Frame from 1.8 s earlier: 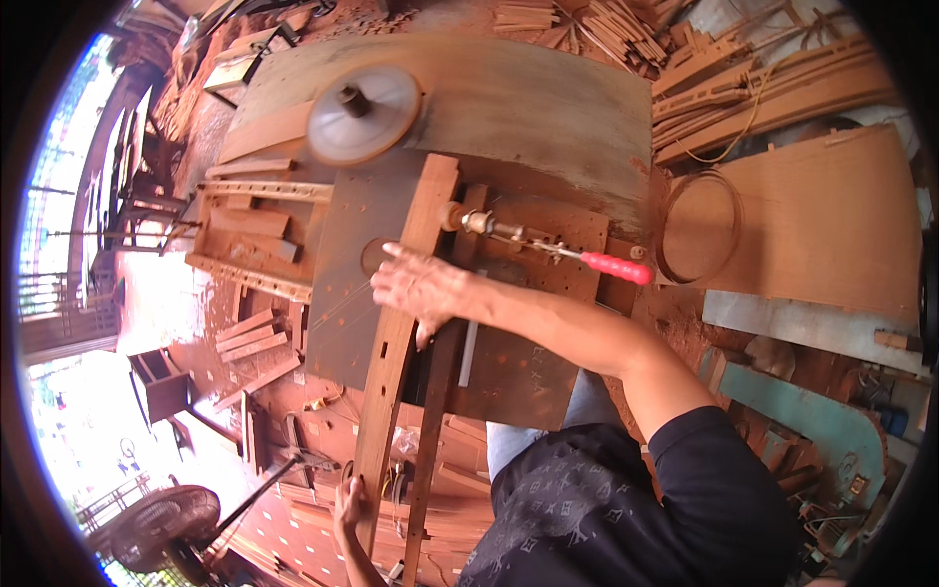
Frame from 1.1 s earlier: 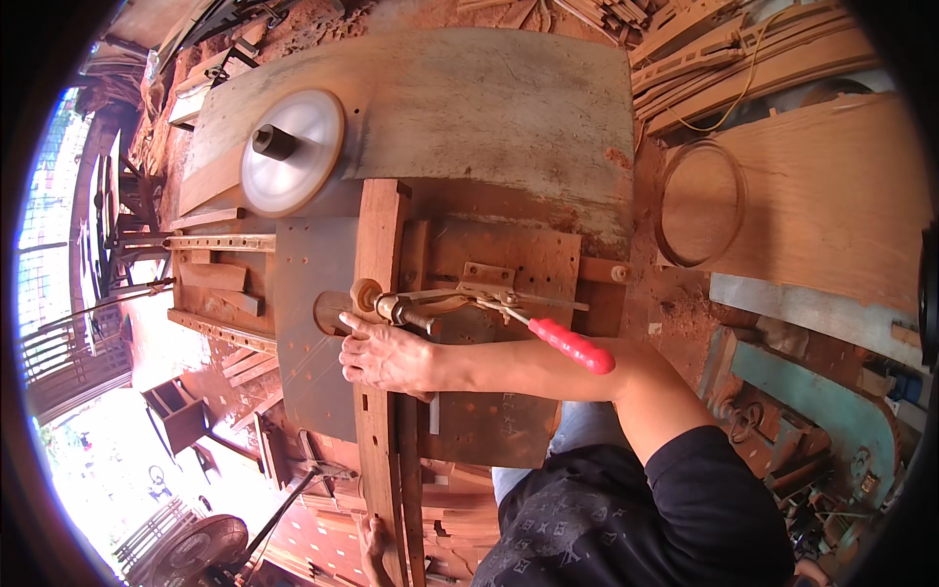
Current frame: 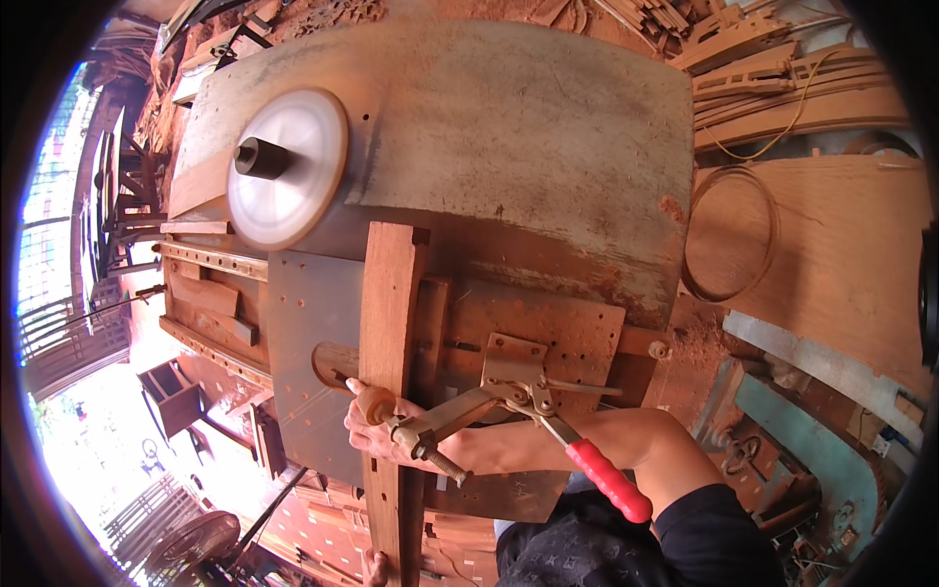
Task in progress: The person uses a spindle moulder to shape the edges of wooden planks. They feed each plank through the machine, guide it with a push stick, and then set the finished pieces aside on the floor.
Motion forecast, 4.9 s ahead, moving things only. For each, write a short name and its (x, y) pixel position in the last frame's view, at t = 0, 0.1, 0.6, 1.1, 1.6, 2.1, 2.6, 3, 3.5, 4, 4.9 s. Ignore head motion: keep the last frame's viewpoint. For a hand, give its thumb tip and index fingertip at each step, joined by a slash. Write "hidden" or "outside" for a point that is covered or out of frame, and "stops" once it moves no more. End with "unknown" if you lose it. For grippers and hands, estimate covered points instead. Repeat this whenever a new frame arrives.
long mortised wooden plank: (383, 448) (382, 448) (380, 447) (383, 461) (386, 480) (380, 471) (382, 466) (373, 455) (369, 451) (336, 460) (343, 488)
toggle clamp with red handle: (521, 399) (521, 399) (521, 399) (521, 399) (521, 399) (507, 358) (505, 326) (487, 360) (468, 363) (428, 327) (421, 292)
metal sliding table with wooden fence: (433, 379) (433, 379) (433, 379) (433, 379) (433, 379) (433, 379) (433, 379) (423, 379) (415, 373) (387, 363) (386, 360)
left hand: (382, 533)/(390, 550) (382, 534)/(390, 550) (382, 535)/(388, 552) (413, 498)/(348, 475) (435, 435)/(380, 424) (418, 433)/(362, 419) (426, 441)/(372, 432) (426, 443)/(362, 433) (413, 429)/(355, 428) (383, 419)/(305, 417) (381, 424)/(305, 432)
right hand: (390, 422)/(360, 413) (390, 421)/(360, 412) (393, 411)/(364, 403) (413, 421)/(368, 410) (406, 429)/(355, 429) (575, 404)/(592, 387) (578, 380)/(578, 351) (567, 398)/(570, 377) (550, 396)/(558, 374) (507, 362)/(516, 354) (495, 336)/(508, 328)

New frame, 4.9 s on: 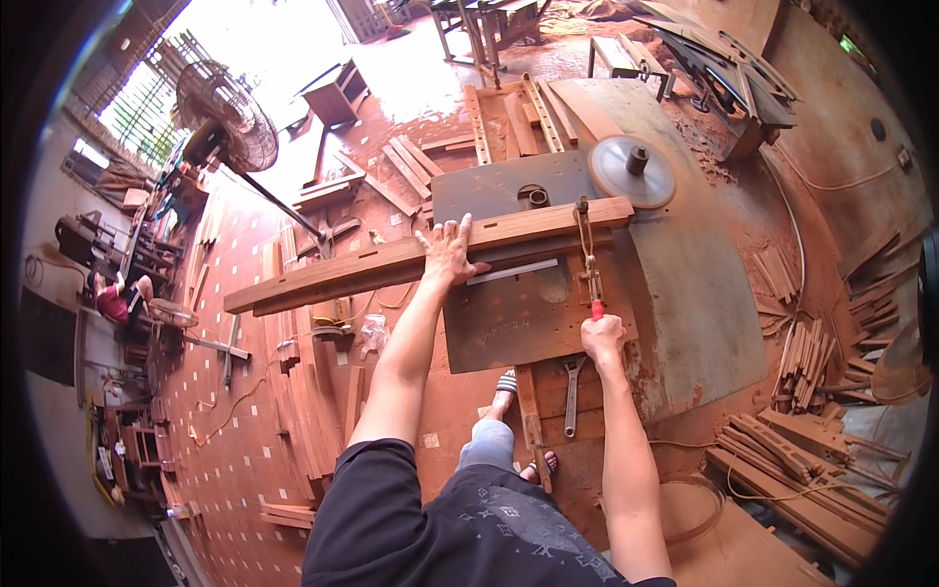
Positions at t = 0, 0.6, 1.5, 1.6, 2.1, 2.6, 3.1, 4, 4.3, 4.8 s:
long mortised wooden plank: (418, 249) (445, 235) (433, 241) (429, 242) (429, 239) (430, 241) (433, 228) hidden hidden (459, 223)
toggle clamp with red handle: (591, 271) (578, 271) (579, 265) (577, 266) (579, 266) (577, 264) (567, 261) hidden hidden (573, 257)
metal sliding table with wooden fence: (521, 267) (519, 255) (522, 253) (521, 253) (523, 252) (522, 251) (512, 247) hidden hidden (517, 244)
left hand: (486, 270)/(465, 214) (479, 267)/(460, 212) (482, 266)/(462, 209) (481, 267)/(460, 211) (483, 265)/(462, 209) (481, 264)/(462, 207) (469, 260)/(453, 205) unknown
right hand: (589, 320)/(592, 329) (576, 316)/(578, 322) (577, 312)/(579, 319) (575, 311)/(577, 319) (580, 311)/(583, 319) (580, 310)/(579, 319) (568, 304)/(570, 313) (621, 309)/(628, 313) (622, 330)/(628, 335) (576, 293)/(577, 308)

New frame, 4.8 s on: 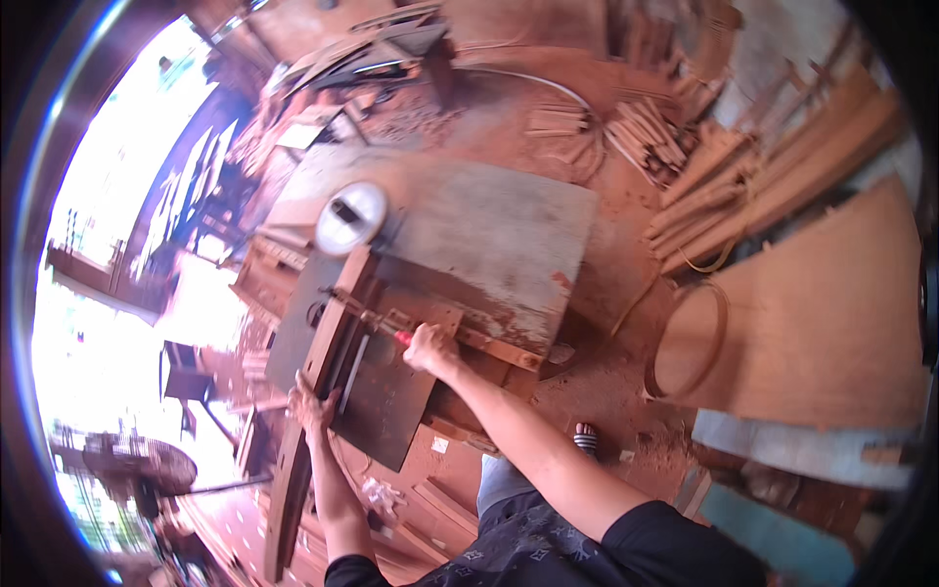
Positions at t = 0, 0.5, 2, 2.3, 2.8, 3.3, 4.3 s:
long mortised wooden plank: (310, 384) (300, 411) (302, 384) (301, 389) (300, 396) (296, 409) (313, 426)
toggle clamp with red handle: (380, 321) (372, 336) (373, 319) (371, 322) (370, 328) (379, 312) (404, 316)
left hand: (337, 394)/(295, 371) (334, 405)/(292, 386) (333, 387)/(292, 364) (332, 391)/(291, 368) (332, 397)/(291, 375) (340, 385)/(295, 364) (358, 391)/(313, 369)
right hand: (404, 341)/(421, 346) (400, 355)/(408, 355) (397, 343)/(413, 343) (395, 348)/(408, 348) (397, 352)/(404, 354) (409, 338)/(420, 336) (442, 342)/(452, 341)

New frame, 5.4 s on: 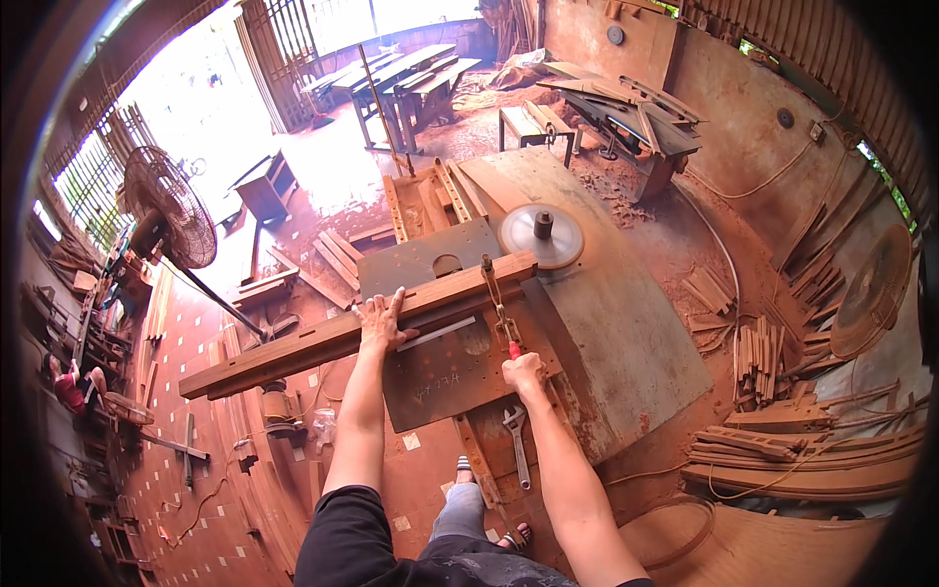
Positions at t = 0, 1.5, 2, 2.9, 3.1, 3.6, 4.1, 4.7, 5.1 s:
long mortised wooden plank: (361, 320) (359, 318) (365, 315) (363, 318) (364, 311) (376, 305) (369, 328) (370, 323) (367, 312)
toggle clamp with red handle: (503, 320) (502, 320) (498, 320) (491, 322) (493, 318) (493, 310) (504, 341) (502, 334) (493, 319)
right hand: (511, 364)/(516, 370) (510, 359)/(513, 365) (503, 360)/(507, 366) (496, 363)/(501, 368) (499, 356)/(504, 362) (497, 346)/(503, 355) (513, 381)/(517, 387) (512, 375)/(515, 381) (500, 357)/(506, 364)

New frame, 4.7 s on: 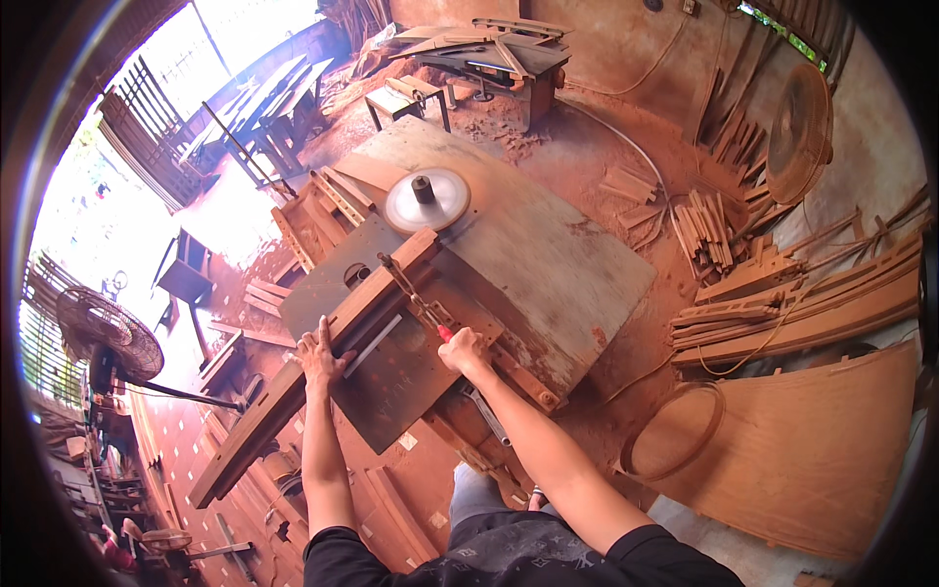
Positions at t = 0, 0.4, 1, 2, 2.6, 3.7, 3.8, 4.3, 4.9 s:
long mortised wooden plank: (305, 354) (300, 344) (297, 344) (296, 341) (296, 337) (290, 333) (296, 336) (316, 388) (312, 410)
toggle clamp with red handle: (423, 310) (410, 299) (409, 296) (407, 293) (405, 289) (402, 283) (411, 288) (459, 324) (468, 328)
metal sliding table with wooden fence: (381, 326) (371, 316) (368, 315) (367, 312) (366, 307) (360, 303) (367, 308) (400, 345) (383, 359)
left hand: (352, 356)/(322, 316) (343, 346)/(315, 305) (341, 343)/(313, 303) (340, 340)/(313, 301) (337, 336)/(311, 298) (335, 330)/(307, 294) (341, 335)/(313, 299) (373, 371)/(339, 334) (312, 401)/(319, 407)
right hand: (448, 344)/(456, 348) (431, 331)/(441, 336) (429, 328)/(434, 336) (426, 322)/(430, 333) (423, 317)/(429, 329) (420, 314)/(429, 322) (430, 321)/(439, 328) (483, 354)/(491, 360) (490, 346)/(513, 357)

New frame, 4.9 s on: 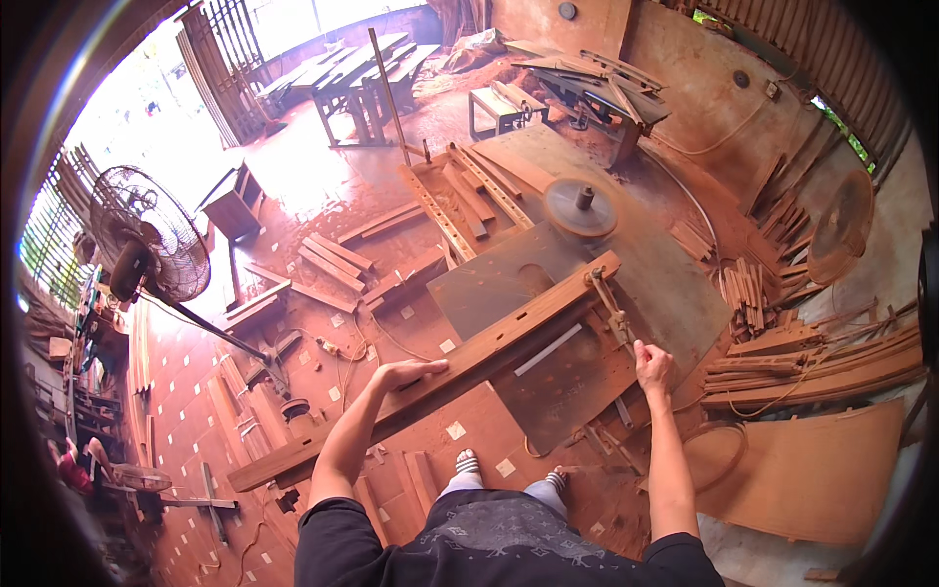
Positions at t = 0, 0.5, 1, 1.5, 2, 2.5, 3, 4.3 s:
long mortised wooden plank: (433, 374) (388, 380) (257, 420) (319, 535) outside outside outside outside
toggle clamp with red handle: (619, 321) (631, 304) (582, 312) hidden hidden hidden hidden hidden
left hand: (447, 364)/(433, 373) (411, 377)/(401, 390) (342, 400)/(303, 384) (389, 480)/(329, 475) (438, 550)/(397, 553) outside outside outside
right hand: (636, 339)/(644, 353) (647, 321)/(663, 312) (488, 211)/(502, 175) (537, 255)/(545, 245) (529, 406)/(529, 401) outside/(425, 576) outside (406, 524)/(394, 521)

